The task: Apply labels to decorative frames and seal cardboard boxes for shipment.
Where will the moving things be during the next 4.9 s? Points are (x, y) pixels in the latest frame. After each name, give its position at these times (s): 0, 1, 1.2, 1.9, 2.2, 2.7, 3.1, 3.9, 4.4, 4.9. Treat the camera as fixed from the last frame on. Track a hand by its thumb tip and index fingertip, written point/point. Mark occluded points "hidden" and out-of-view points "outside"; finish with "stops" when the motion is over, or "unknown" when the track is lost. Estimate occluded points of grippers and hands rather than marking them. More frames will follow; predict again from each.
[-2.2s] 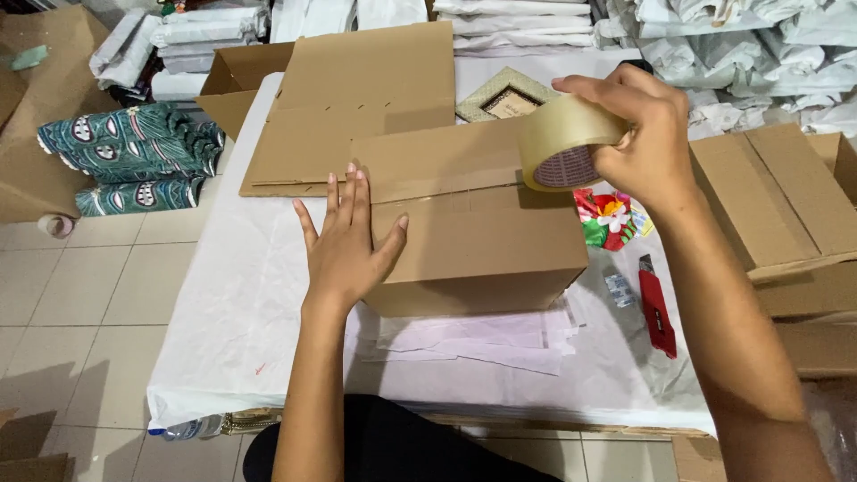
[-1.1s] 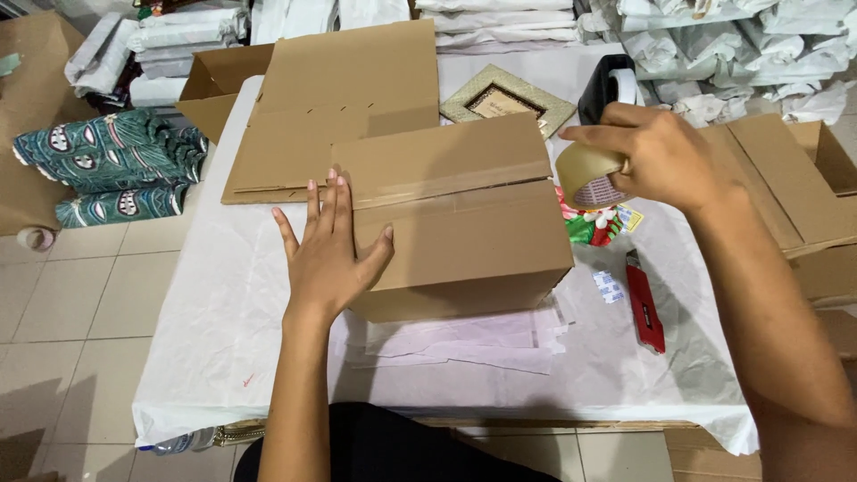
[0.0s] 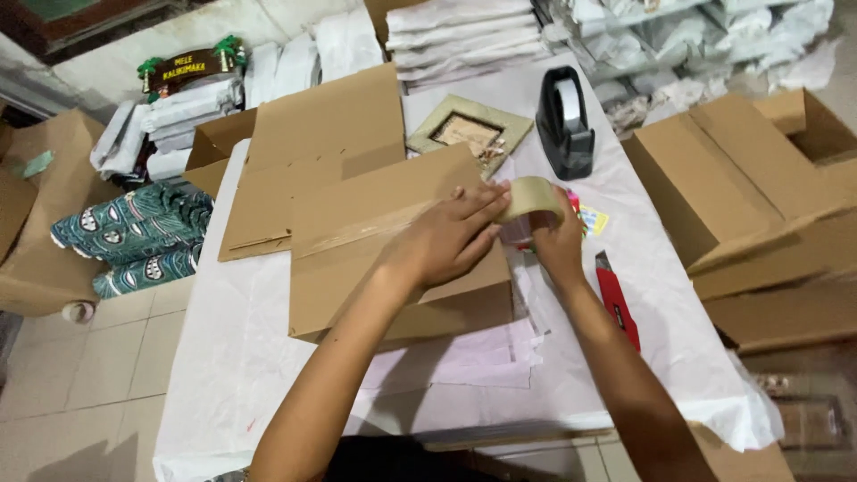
roll of clear packing tape: (530, 210) (516, 235) (518, 233) (525, 232) (528, 235) (532, 229) (536, 223) (538, 204) (539, 199) (542, 194)
red utility knife: (616, 301) (616, 301) (616, 301) (603, 270) (531, 248) (517, 244) (520, 245) (545, 261) (579, 301) (579, 301)
left hand: (495, 232)/(512, 195) (502, 231)/(508, 216) (505, 239)/(502, 224) (497, 240)/(501, 223) (491, 230)/(502, 219) (500, 225)/(509, 217) (501, 222)/(510, 215) (508, 216)/(515, 206) (511, 215)/(515, 202) (516, 210)/(519, 196)
right hand: (535, 217)/(544, 184) (539, 230)/(526, 209) (543, 234)/(530, 202) (617, 287)/(612, 256) (548, 274)/(536, 242) (528, 270)/(520, 238) (531, 276)/(522, 244) (560, 289)/(549, 256) (544, 272)/(532, 272) (484, 235)/(488, 240)

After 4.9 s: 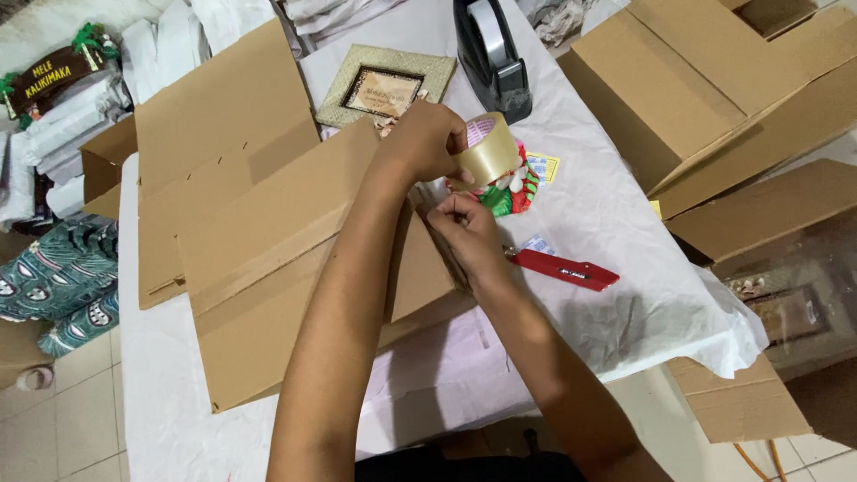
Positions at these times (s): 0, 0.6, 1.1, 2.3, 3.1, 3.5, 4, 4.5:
taped cardboard box: (321, 264) (321, 264) (321, 264) (334, 260) (412, 261) (401, 284) (385, 282) (355, 287)
roll of clear packing tape: (486, 149) (506, 149) (556, 131) (598, 173) stops
left hand: (461, 174)/(460, 157) (469, 160)/(486, 149) (487, 168)/(517, 61) (215, 302)/(181, 283) (183, 322)/(163, 289) (167, 299)/(176, 274) (168, 300)/(135, 279) (192, 309)/(179, 294)
right hand: (431, 212)/(436, 217) (492, 180)/(501, 162) (512, 153)/(532, 150) (399, 255)/(396, 177) (493, 252)/(490, 204) (437, 264)/(454, 202) (415, 268)/(432, 213) (406, 287)/(420, 222)

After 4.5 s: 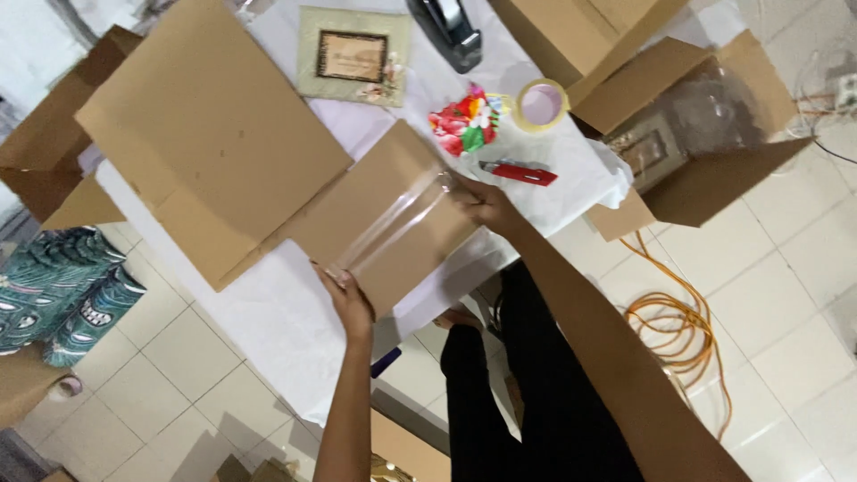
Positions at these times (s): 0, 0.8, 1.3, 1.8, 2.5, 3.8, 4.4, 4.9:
taped cardboard box: (386, 221) (445, 192) (638, 11) outside (600, 5) stops
flattened cardboard boxes: (214, 141) (214, 141) (214, 141) (214, 141) (214, 141) (239, 162) (209, 217) (183, 215)
left hand: (345, 269)/(313, 264) (448, 179)/(399, 166) outside outside (493, 157)/(478, 146) (267, 231)/(270, 237) (261, 314)/(257, 318) (360, 247)/(338, 279)
right hand: (457, 219)/(451, 178) (561, 154)/(560, 128) (735, 46)/(743, 46) (678, 17)/(690, 14) (654, 55)/(663, 21) (334, 155)/(340, 143) (387, 140)/(391, 125) (397, 72)/(419, 64)

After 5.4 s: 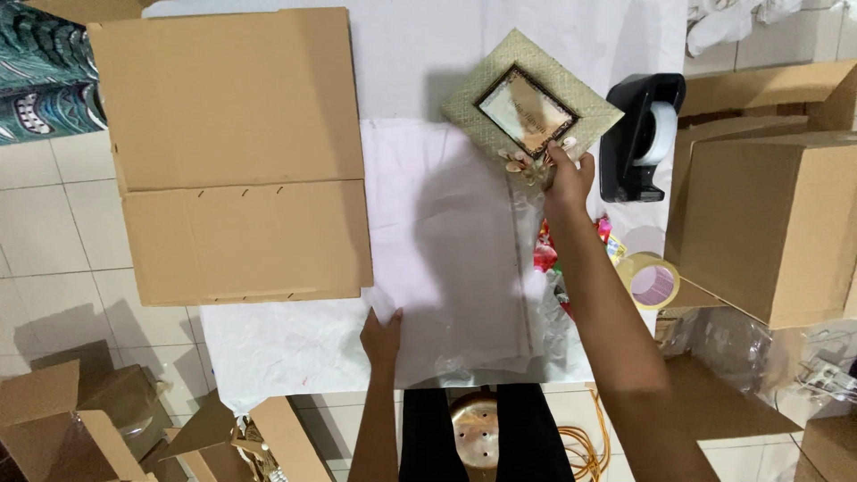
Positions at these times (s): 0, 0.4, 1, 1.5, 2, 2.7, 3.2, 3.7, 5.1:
stack of white paper sheets: (449, 248) (466, 274) (451, 245) (445, 145) (434, 153) (431, 156) (445, 161) stops
woven photo frame: (529, 111) (552, 147) (579, 177) (558, 171) (538, 130) stops
bunch of clear plastic bags: (730, 345) (730, 345) (730, 345) (730, 345) (730, 345) (730, 345) (730, 345) (730, 345) (696, 336)
left hand: (402, 306)/(382, 308) (427, 327)/(411, 314) (407, 326)/(405, 313) (397, 197)/(372, 178) (383, 208)/(365, 183) (367, 268)/(344, 248) (397, 321)/(393, 320) (605, 385)/(602, 383) (736, 366)/(688, 338)
right hand: (551, 143)/(571, 152) (579, 193)/(582, 195) (601, 229)/(604, 242) (596, 219)/(602, 223) (525, 173)/(521, 167) (536, 250)/(546, 237) (573, 381)/(589, 373) (654, 418)/(676, 420) (702, 363)/(719, 356)

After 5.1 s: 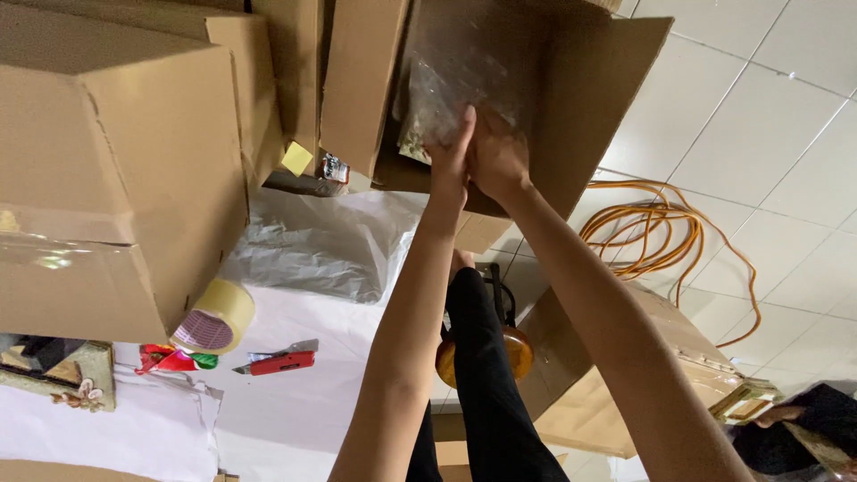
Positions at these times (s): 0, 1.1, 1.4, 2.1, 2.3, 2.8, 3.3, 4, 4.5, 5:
bunch of clear plastic bags: (462, 87) (458, 183) (433, 287) outside outside (83, 453) (82, 477) stops
left hand: (470, 114)/(438, 126) (383, 327)/(376, 302) (350, 462)/(344, 417) outside outside outside outside outside (345, 364)/(351, 347) (411, 198)/(402, 180)
right hand: (467, 142)/(466, 108) (491, 248)/(524, 225) (474, 377)/(487, 373) outside outside outside outside/(99, 465) (304, 401)/(283, 399) (466, 257)/(472, 244) (502, 176)/(501, 167)

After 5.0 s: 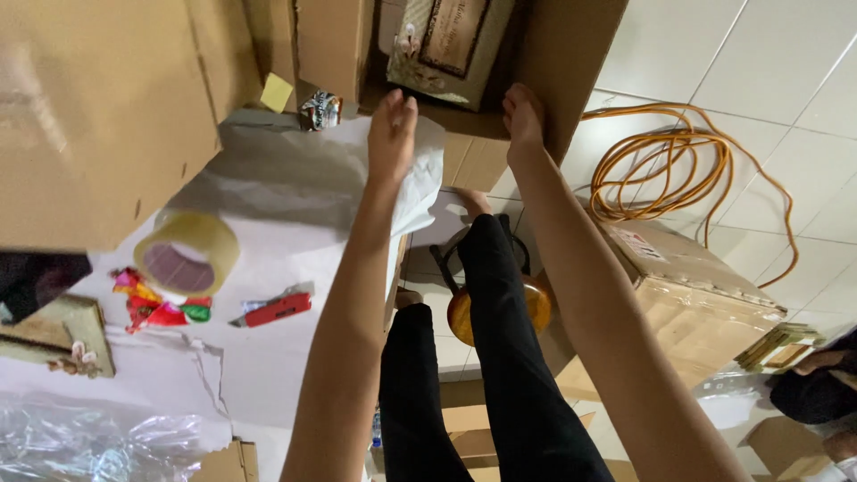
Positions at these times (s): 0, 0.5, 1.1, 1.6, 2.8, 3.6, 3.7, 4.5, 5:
stack of woven photo frames: (453, 40) (446, 42) (451, 42) (465, 21) (359, 277) (308, 397) (250, 449) (144, 441) (180, 388)
left hand: (412, 102)/(401, 90) (384, 8)/(381, 15) outside outside (266, 336)/(305, 263) outside/(221, 440) outside outside/(182, 432) (139, 481)/(166, 428)
right hand: (513, 89)/(511, 84) (514, 47)/(495, 59) (503, 32)/(481, 39) (527, 18)/(495, 22) (440, 268)/(455, 206) (440, 329)/(443, 280) (355, 363)/(372, 316) (117, 435)/(156, 373) (207, 316)/(218, 299)

